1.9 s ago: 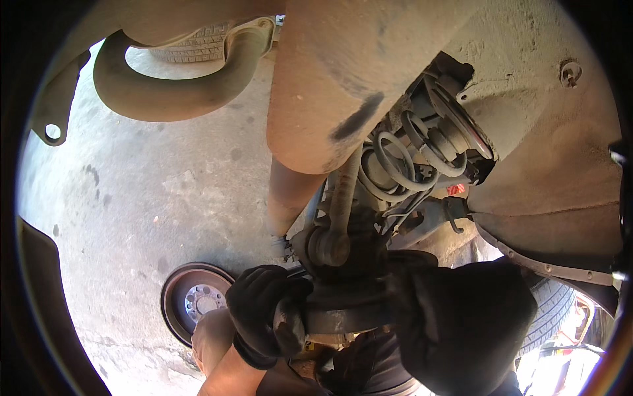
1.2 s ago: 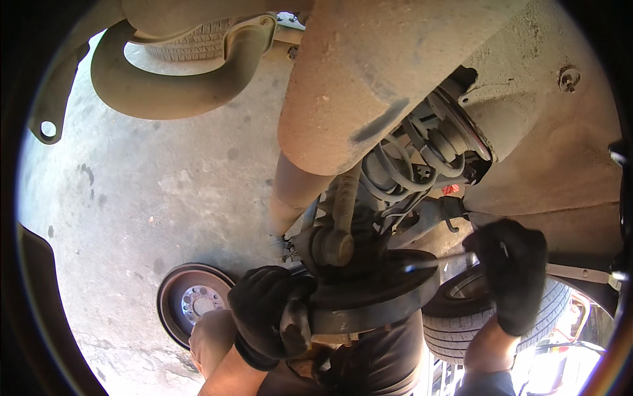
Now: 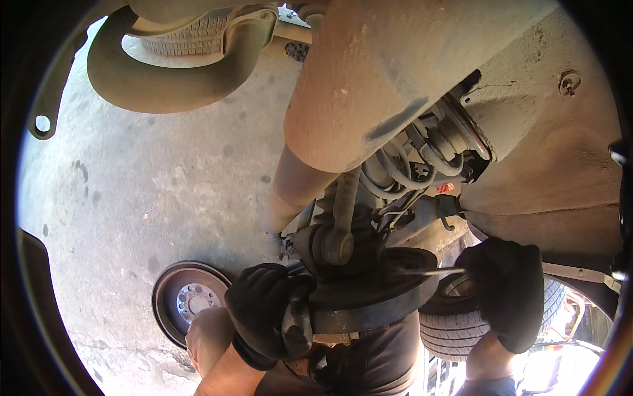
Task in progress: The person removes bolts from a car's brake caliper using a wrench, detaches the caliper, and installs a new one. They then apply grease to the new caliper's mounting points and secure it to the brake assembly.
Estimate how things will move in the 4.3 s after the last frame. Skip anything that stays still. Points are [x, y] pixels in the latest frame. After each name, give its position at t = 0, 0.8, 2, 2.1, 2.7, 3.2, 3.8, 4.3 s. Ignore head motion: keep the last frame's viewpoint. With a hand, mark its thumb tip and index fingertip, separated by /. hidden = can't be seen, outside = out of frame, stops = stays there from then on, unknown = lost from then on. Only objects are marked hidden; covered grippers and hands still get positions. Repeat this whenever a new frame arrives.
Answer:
small silver wrench: [435, 271] hidden [417, 283] [416, 285] [391, 251] [424, 286] [421, 278] [405, 255]
left hand: [306, 299]/[308, 281] [308, 302]/[308, 280] [306, 304]/[308, 287] [306, 305]/[308, 288] [305, 300]/[308, 285] [315, 310]/[310, 281] [317, 307]/[310, 281] [316, 313]/[311, 282]
right hand: [464, 261]/[464, 263] [433, 293]/[443, 290] [454, 290]/[460, 289] [453, 293]/[458, 290] [416, 245]/[398, 235] [472, 299]/[468, 278] [468, 291]/[458, 274] [422, 252]/[410, 241]

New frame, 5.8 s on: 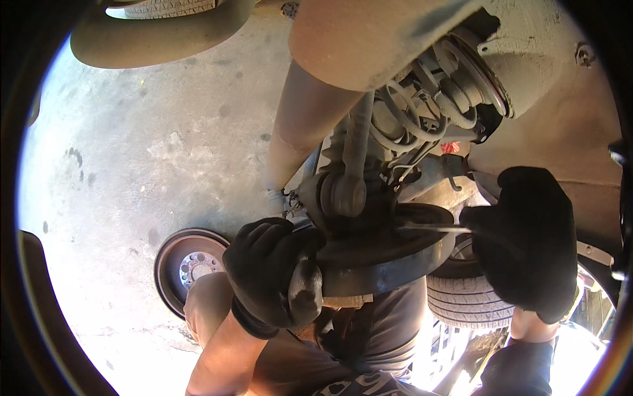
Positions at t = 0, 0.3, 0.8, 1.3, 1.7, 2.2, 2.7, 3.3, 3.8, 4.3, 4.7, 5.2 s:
small silver wrench: [440, 229] [427, 211] [411, 231] [373, 268] [346, 291] [342, 285] stops
left hand: [314, 258]/[312, 236] [305, 259]/[310, 233] [298, 231]/[304, 198] [351, 201]/[397, 172] [331, 208]/[394, 167] [334, 177]/[372, 147] [311, 155]/[378, 147] [303, 149]/[358, 134] [305, 140]/[329, 114] [339, 105]/[346, 149] [292, 94]/[329, 86] [325, 126]/[356, 111]
right hand: [485, 242]/[480, 224] [450, 209]/[438, 193] [417, 237]/[412, 230] [374, 281]/[369, 274] [355, 310]/[350, 302] [371, 297]/[368, 284] [509, 393]/[516, 378] outside/[523, 380] [480, 348]/[484, 337] [408, 347]/[410, 350] [331, 364]/[326, 367] [346, 351]/[341, 354]

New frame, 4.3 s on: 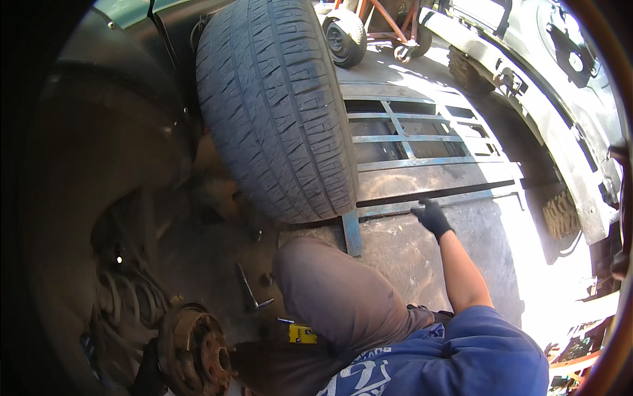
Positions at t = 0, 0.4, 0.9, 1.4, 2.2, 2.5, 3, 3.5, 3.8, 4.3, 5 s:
chrome ratchet with socket: [247, 288] [247, 288] [247, 288] [247, 288] [247, 288] [247, 288] [247, 288] [246, 293] [199, 253] [141, 329] [147, 331]
left hand: [143, 356]/[163, 343] [150, 352]/[142, 327] [158, 345]/[148, 317] [176, 369]/[166, 339] [173, 362]/[167, 339] [177, 372]/[164, 341] [173, 372]/[158, 343] [198, 392]/[183, 378] [195, 379]/[177, 367] [188, 368]/[175, 362] [167, 367]/[168, 360]
right hand: [412, 210]/[421, 202] [415, 287]/[421, 288] [403, 272]/[407, 274] [423, 273]/[424, 275] [417, 271]/[414, 272] [384, 275]/[379, 272] [282, 295]/[268, 291] [256, 289]/[251, 288] [213, 256]/[203, 249] [149, 345]/[140, 346] [157, 347]/[152, 347]

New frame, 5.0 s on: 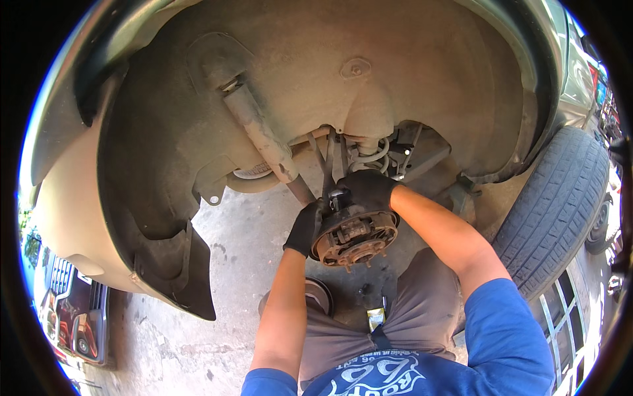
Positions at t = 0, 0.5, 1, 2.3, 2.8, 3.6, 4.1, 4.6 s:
chrome ratchet with socket: [364, 188] [356, 165] [362, 182] [345, 183] [355, 182] [364, 198] [365, 188] [350, 184]
right hand: [347, 198]/[341, 193] [337, 196]/[338, 192] [342, 200]/[340, 197] [313, 133]/[323, 132] [349, 136]/[355, 142] [377, 182]/[379, 183] [361, 169]/[358, 166] [345, 163]/[344, 161]

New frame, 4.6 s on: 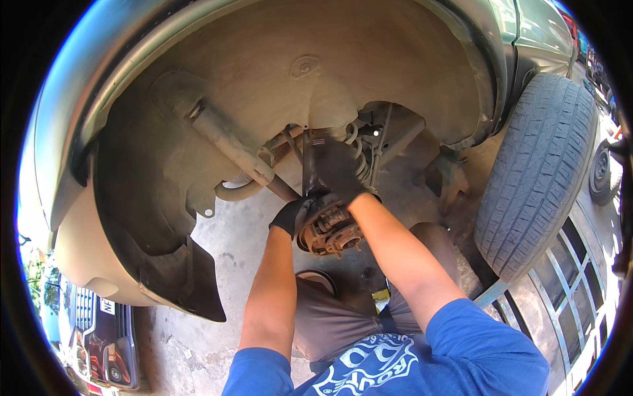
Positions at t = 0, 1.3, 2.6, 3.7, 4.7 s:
chrome ratchet with socket: [312, 176] [335, 177] [324, 174] [309, 180] [289, 179]
right hand: [316, 156]/[316, 154] [348, 152]/[346, 150] [326, 153]/[325, 158] [318, 163]/[322, 159] [293, 162]/[295, 165]

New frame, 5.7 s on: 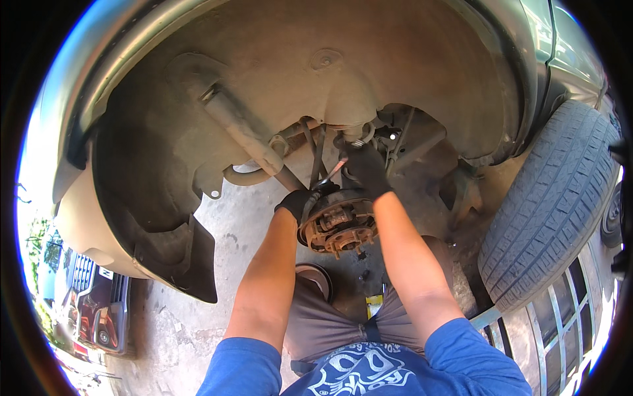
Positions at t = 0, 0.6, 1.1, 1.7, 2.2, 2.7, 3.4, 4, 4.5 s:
chrome ratchet with socket: [335, 169] [340, 171] [344, 179] [335, 171] [344, 178] [346, 180] [352, 183] [362, 163] [400, 161]
left hand: [317, 195]/[315, 200] [312, 201]/[314, 200] [317, 192]/[321, 198] [318, 197]/[319, 199] [317, 197]/[322, 197] [314, 196]/[322, 199] [310, 202]/[317, 204] [313, 181]/[315, 188] [356, 188]/[343, 191]
right hand: [339, 155]/[342, 157] [340, 157]/[341, 152] [364, 161]/[358, 160] [340, 150]/[338, 152] [353, 156]/[349, 159] [360, 160]/[357, 162] [372, 168]/[365, 175] [388, 149]/[381, 159] [428, 156]/[428, 152]

